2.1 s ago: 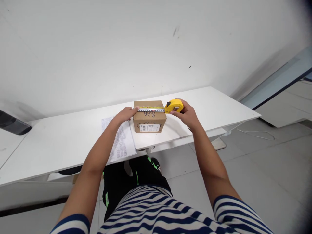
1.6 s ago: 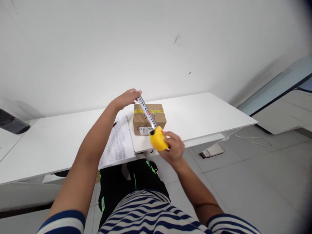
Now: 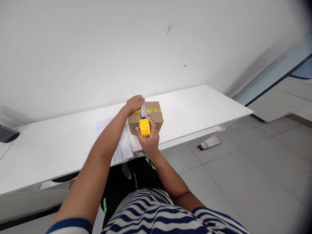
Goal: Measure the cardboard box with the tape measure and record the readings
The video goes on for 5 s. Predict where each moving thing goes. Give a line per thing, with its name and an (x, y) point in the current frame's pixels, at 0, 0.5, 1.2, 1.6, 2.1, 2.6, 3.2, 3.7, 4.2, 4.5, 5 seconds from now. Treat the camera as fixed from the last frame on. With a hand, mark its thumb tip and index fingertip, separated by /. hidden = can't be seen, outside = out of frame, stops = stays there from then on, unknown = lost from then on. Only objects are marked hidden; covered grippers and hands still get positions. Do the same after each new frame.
yellow tape measure: (144, 127) (145, 127) (146, 126) (145, 127) (145, 128) (149, 126) (148, 127) (145, 129) (146, 129) (147, 129) (147, 133)
left hand: (145, 98)/(142, 103) (144, 98)/(142, 103) (146, 99)/(145, 99) (147, 97)/(144, 100) (147, 95)/(143, 97) (145, 99)/(141, 95) (147, 97)/(143, 96) (147, 93)/(144, 100) stops
right hand: (137, 128)/(147, 117) (137, 128)/(147, 117) (138, 127)/(148, 117) (136, 128)/(148, 118) (136, 128)/(148, 118) (139, 127)/(151, 115) (138, 127)/(151, 117) (137, 130)/(148, 119) (137, 130)/(148, 120) (137, 130)/(149, 120) (139, 133)/(149, 125)

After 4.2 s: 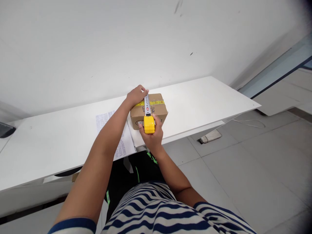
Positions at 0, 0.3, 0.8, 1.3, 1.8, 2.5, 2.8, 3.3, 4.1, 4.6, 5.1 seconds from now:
yellow tape measure: (149, 124) (149, 125) (150, 128) (152, 127) (153, 125) (156, 118) (154, 118) (154, 117) (163, 119) (196, 126) (165, 122)
cardboard box with yellow tape: (149, 110) (149, 110) (149, 110) (149, 110) (149, 110) (149, 110) (149, 110) (149, 110) (146, 111) (135, 113) (138, 120)
left hand: (149, 90)/(146, 93) (149, 91)/(146, 93) (148, 90)/(145, 94) (148, 92)/(145, 94) (147, 92)/(145, 94) (146, 93)/(145, 95) (147, 93)/(145, 95) (147, 92)/(145, 96) (145, 87)/(142, 95) (123, 89)/(125, 99) unknown
right hand: (140, 126)/(152, 115) (140, 126)/(153, 115) (141, 128)/(151, 120) (144, 128)/(158, 119) (144, 126)/(158, 112) (142, 126)/(151, 111) (141, 126)/(149, 112) (141, 126)/(149, 111) (150, 124)/(161, 110) (191, 130)/(189, 111) (158, 138)/(154, 115)

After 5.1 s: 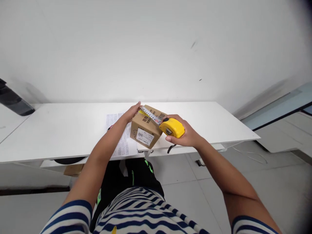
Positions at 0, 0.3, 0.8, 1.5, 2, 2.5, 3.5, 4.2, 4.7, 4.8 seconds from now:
yellow tape measure: (173, 127) (174, 125) (174, 122) (183, 126) (187, 124) (184, 123) (165, 119) (156, 109) (135, 124) (136, 120)
cardboard box with yellow tape: (146, 123) (148, 128) (148, 127) (149, 128) (150, 128) (151, 128) (168, 112) stops
red and black pen: (109, 128) (109, 128) (109, 128) (109, 128) (109, 128) (109, 128) (109, 128) (116, 123) (117, 120) (116, 119)
right hand: (164, 140)/(164, 120) (168, 136)/(164, 120) (171, 131)/(166, 116) (179, 135)/(178, 121) (184, 133)/(185, 123) (181, 131)/(182, 124) (162, 128)/(161, 117) (159, 111)/(158, 103) (134, 122)/(138, 121) (136, 116)/(139, 120)

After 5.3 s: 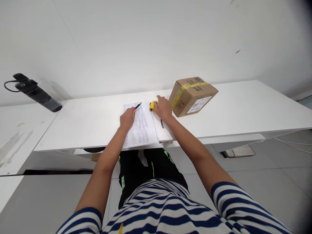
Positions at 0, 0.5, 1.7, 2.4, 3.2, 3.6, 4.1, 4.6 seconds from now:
red and black pen: (135, 109) (143, 115) (156, 119) (156, 119) (156, 119) (157, 119) (157, 118) (139, 117)
right hand: (154, 104)/(155, 98) (149, 112)/(149, 112) (146, 120)/(154, 124) (147, 120)/(155, 124) (148, 120)/(156, 123) (149, 119)/(156, 123) (148, 118)/(154, 123) (151, 110)/(157, 99)

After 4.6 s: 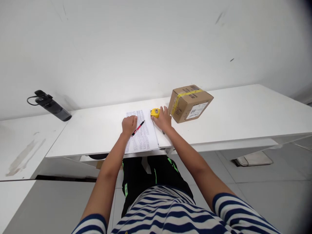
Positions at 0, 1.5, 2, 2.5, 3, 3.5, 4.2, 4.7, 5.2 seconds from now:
yellow tape measure: (156, 113) (229, 110) (240, 97) (222, 102) (225, 117) (193, 120) (234, 134) (234, 137) (219, 116)
cardboard box with yellow tape: (190, 103) (190, 103) (190, 103) (190, 103) (190, 103) (190, 103) (190, 103) (180, 116) (177, 119)
left hand: (135, 116)/(137, 120) (206, 116)/(196, 126) (165, 107)/(156, 113) (176, 108)/(165, 115) (181, 79)/(174, 91) (187, 96)/(177, 98) (231, 103)/(211, 113) (175, 125)/(165, 105) (171, 130)/(156, 115)
right hand: (153, 118)/(158, 108) (207, 123)/(238, 106) (231, 105)/(234, 84) (217, 109)/(214, 94) (212, 122)/(241, 106) (186, 122)/(195, 110) (209, 133)/(250, 130) (228, 136)/(234, 137) (211, 122)/(224, 112)

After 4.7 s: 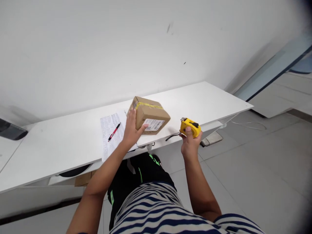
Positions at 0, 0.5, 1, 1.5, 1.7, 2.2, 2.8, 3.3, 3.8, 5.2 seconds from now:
yellow tape measure: (190, 127) (175, 112) (165, 119) (172, 103) (170, 102) (176, 116) (121, 165) (102, 116) (108, 120) (118, 122)
red and black pen: (114, 132) (114, 132) (114, 132) (114, 132) (114, 132) (114, 132) (114, 132) (114, 132) (130, 130) (132, 129)
left hand: (147, 125)/(136, 107) (142, 130)/(128, 118) (151, 118)/(143, 127) (133, 111)/(128, 120) (137, 110)/(131, 119) (124, 121)/(123, 129) (107, 166)/(121, 160) (94, 114)/(103, 116) (101, 116)/(106, 119) (120, 128)/(118, 118)
right hand: (187, 127)/(192, 127) (170, 118)/(179, 108) (155, 130)/(161, 115) (170, 108)/(171, 98) (166, 108)/(167, 99) (166, 123)/(170, 108) (131, 169)/(117, 150) (130, 126)/(127, 122) (121, 131)/(123, 130) (124, 130)/(132, 133)

